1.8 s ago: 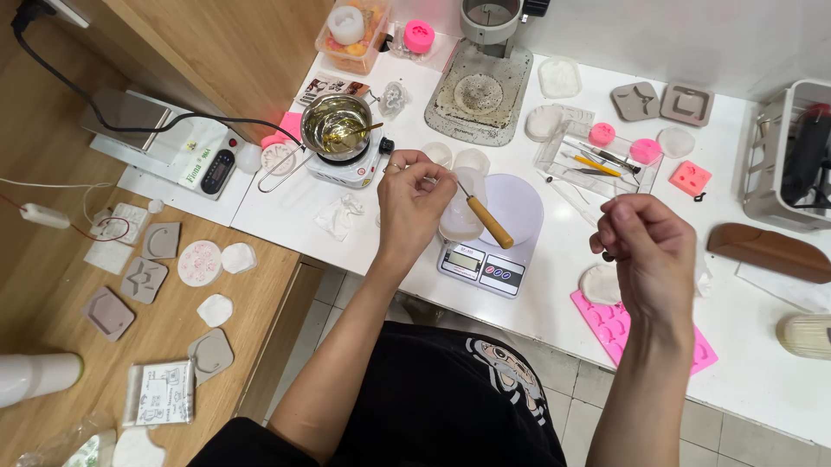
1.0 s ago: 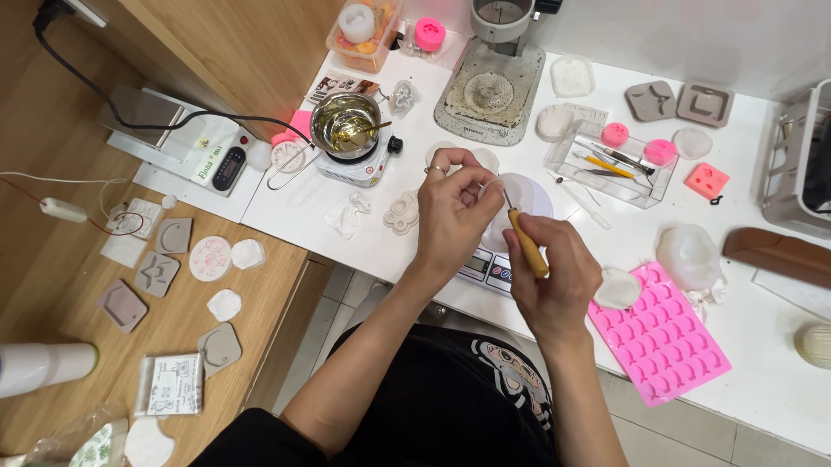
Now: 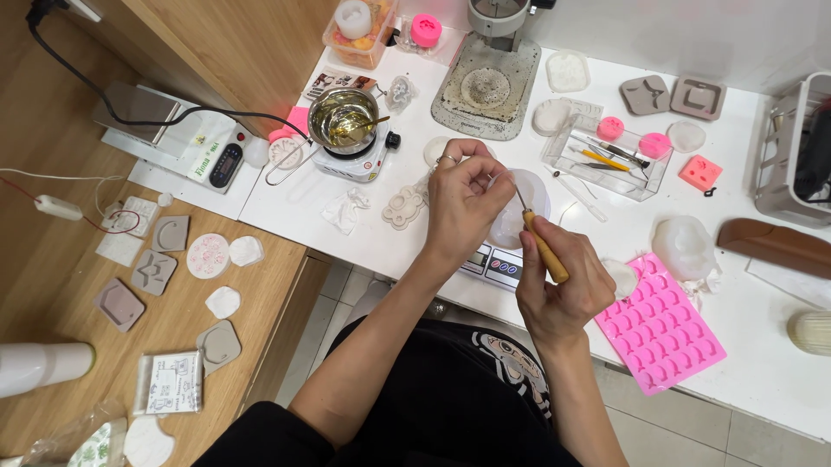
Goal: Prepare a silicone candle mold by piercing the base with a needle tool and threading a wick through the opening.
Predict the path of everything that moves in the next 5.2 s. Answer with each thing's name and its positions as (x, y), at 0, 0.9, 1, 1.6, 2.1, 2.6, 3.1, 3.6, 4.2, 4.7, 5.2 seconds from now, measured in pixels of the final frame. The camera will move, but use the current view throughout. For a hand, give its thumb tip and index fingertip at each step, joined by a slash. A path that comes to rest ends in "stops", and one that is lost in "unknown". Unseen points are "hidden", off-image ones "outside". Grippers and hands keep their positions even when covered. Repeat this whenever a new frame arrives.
wooden-handled needle awl: (540, 240) (545, 255) (558, 273) (600, 223) (571, 206) (595, 217) (545, 207) (551, 207) (539, 212) (533, 221) (529, 222)
translucent silicone candle mold: (512, 211) (509, 207) (488, 202) (501, 206) (511, 204) (510, 193) (507, 191) (512, 196) stops
thin white wick with metal tab: (566, 209) (566, 209) (566, 209) (566, 209) (561, 216) (550, 220) (512, 238) (524, 237) hidden hidden hidden
left hand: (510, 181)/(507, 184) (499, 182)/(499, 181) (479, 177)/(479, 177) (495, 176)/(498, 178) (502, 174)/(503, 177) (499, 166)/(499, 172) (494, 164)/(492, 170) (503, 168)/(499, 173) (507, 171)/(500, 175) (509, 172)/(502, 175) (511, 177)/(504, 178)
right hand: (527, 226)/(534, 218) (530, 242)/(538, 236) (541, 257)/(550, 250) (586, 226)/(591, 225) (562, 219)/(567, 222) (541, 211)/(576, 254) (531, 197)/(522, 204) (534, 200)/(525, 203) (521, 193)/(521, 187) (526, 194)/(520, 197) (524, 199)/(515, 202)

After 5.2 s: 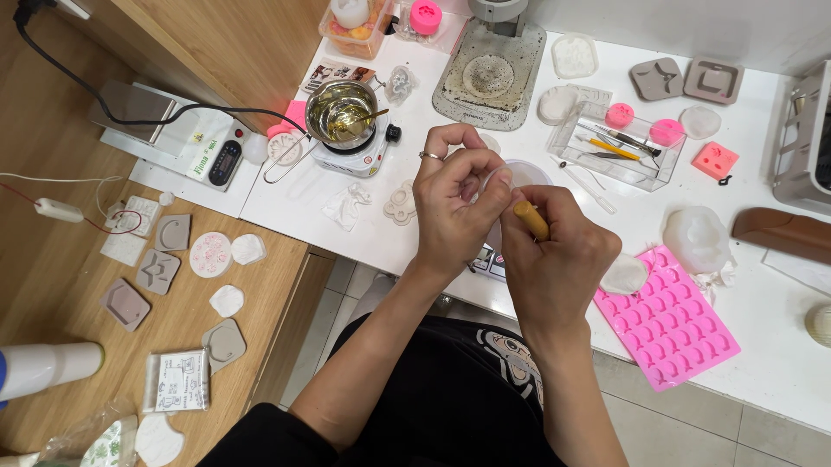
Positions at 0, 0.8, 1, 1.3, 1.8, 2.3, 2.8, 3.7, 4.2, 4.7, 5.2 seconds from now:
wooden-handled needle awl: (531, 219) (543, 222) (540, 230) (529, 234) (521, 235) (523, 224) (584, 195) (633, 207) (642, 254) (620, 270) (627, 261)
translucent silicone candle mold: (517, 192) (511, 202) (508, 209) (506, 207) (503, 211) (504, 205) (510, 210) (509, 212) stops
thin white wick with metal tab: hidden hidden hidden hidden hidden hidden (496, 244) (493, 256) (495, 266) (496, 266) (487, 265)
left hand: (512, 172)/(504, 174) (516, 184)/(508, 181) (514, 185)/(509, 181) (512, 187)/(505, 182) (507, 191)/(510, 180) (498, 175)/(499, 168) (498, 180)/(508, 167) (500, 210)/(517, 165) (500, 212)/(517, 165) (514, 215)/(518, 163) (508, 209)/(517, 164)
right hand: (526, 194)/(516, 198) (531, 202)/(521, 202) (528, 201)/(519, 200) (521, 198)/(512, 199) (520, 196)/(510, 200) (506, 207)/(517, 178) (529, 188)/(540, 154) (624, 165)/(578, 176) (587, 226)/(615, 220) (566, 234)/(594, 240) (580, 229)/(606, 232)

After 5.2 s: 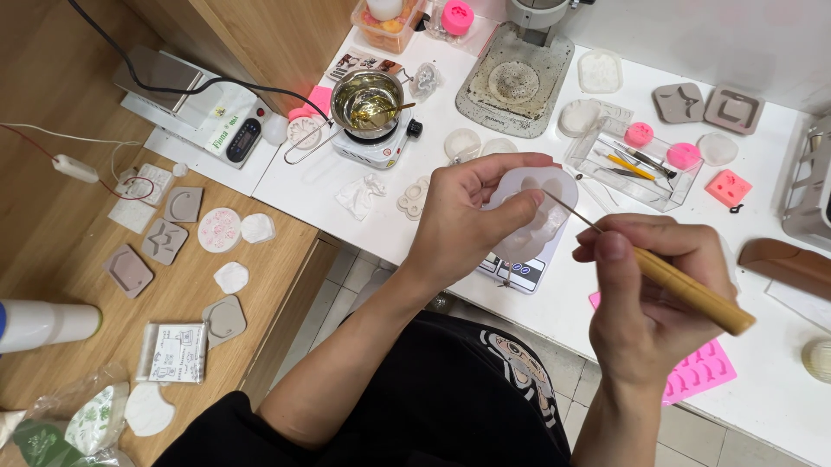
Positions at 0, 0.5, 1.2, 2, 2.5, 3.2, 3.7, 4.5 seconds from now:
wooden-handled needle awl: (653, 267) (719, 260) (651, 260) (669, 270) (699, 278) (699, 278) (630, 241) (612, 224)
translucent silicone candle mold: (532, 213) (528, 208) (530, 211) (526, 215) (524, 218) (522, 221) (535, 202) (537, 180)
left hand: (538, 207)/(549, 165) (535, 204)/(545, 160) (539, 206)/(545, 163) (538, 202)/(545, 168) (535, 202)/(542, 173) (530, 203)/(538, 182) (519, 177)/(546, 150) (546, 207)/(528, 148)
right hand: (608, 232)/(634, 237) (782, 244)/(679, 212) (600, 225)/(617, 232) (619, 232)/(642, 231) (661, 240)/(683, 244) (659, 240)/(683, 244) (575, 214)/(579, 219) (545, 204)/(558, 188)

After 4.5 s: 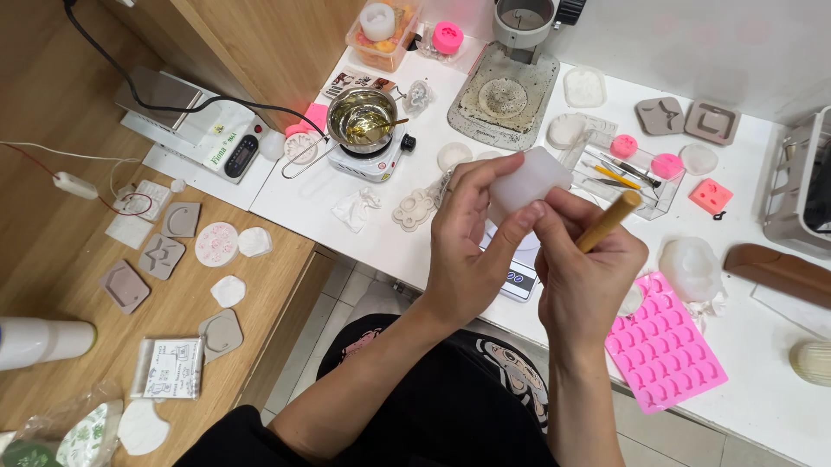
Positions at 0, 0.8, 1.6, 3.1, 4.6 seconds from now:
wooden-handled needle awl: (601, 227) (702, 266) (810, 305) outside (633, 280)
translucent silicone candle mold: (530, 185) (599, 226) (658, 231) (631, 203) (530, 181)
left hand: (539, 209)/(521, 155) (614, 283)/(636, 197) (710, 313)/(735, 173) (571, 204)/(596, 188) (493, 136)/(515, 118)
right hand: (537, 209)/(550, 193) (635, 233)/(630, 214) (705, 243)/(698, 208) (744, 166)/(679, 139) (572, 188)/(616, 153)

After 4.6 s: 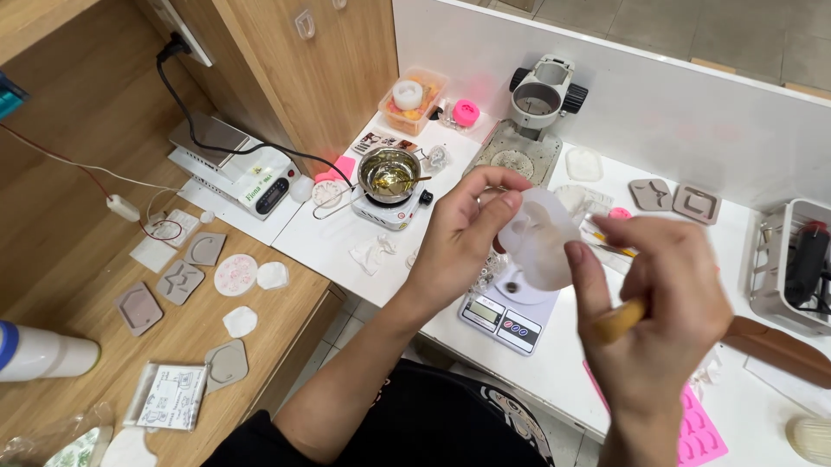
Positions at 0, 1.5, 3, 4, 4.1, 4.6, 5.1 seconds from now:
wooden-handled needle awl: (621, 319) (646, 358) (645, 358) (625, 361) (627, 361) (634, 349) (625, 349)
translucent silicone candle mold: (539, 239) (533, 260) (535, 272) stops
left hand: (512, 202)/(528, 191) (543, 249)/(549, 218) (539, 261)/(553, 230) (537, 257)/(548, 233) stops
right hand: (572, 245)/(604, 221) (586, 304)/(605, 300) (586, 299)/(619, 340) (576, 299)/(598, 332) (578, 299)/(598, 329) (583, 301)/(603, 328) (575, 296)/(596, 321)

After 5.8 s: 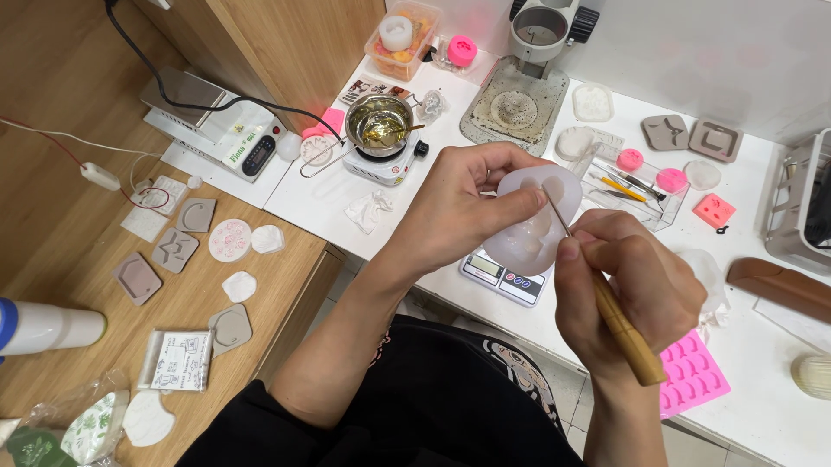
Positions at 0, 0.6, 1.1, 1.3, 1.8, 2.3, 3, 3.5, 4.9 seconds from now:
wooden-handled needle awl: (610, 306) (603, 283) (593, 307) (583, 303) (571, 296) (596, 281) (592, 283) (593, 286) (572, 277)
translucent silicone candle mold: (534, 218) (531, 208) (526, 206) (522, 207) (521, 207) (517, 194) (521, 202) (521, 203) (513, 202)
left hand: (538, 204)/(551, 183) (531, 191)/(545, 173) (526, 193)/(540, 172) (525, 194)/(538, 176) (523, 197)/(533, 181) (515, 185)/(530, 159) (520, 191)/(533, 164) (519, 191)/(534, 165) (511, 191)/(528, 165)
right hand: (568, 238)/(588, 277) (529, 279)/(601, 247) (578, 269)/(581, 269) (570, 261)/(576, 265) (557, 247)/(563, 250) (561, 242)/(586, 266) (560, 241)/(582, 262) (562, 244)/(587, 268) (543, 230)/(564, 249)

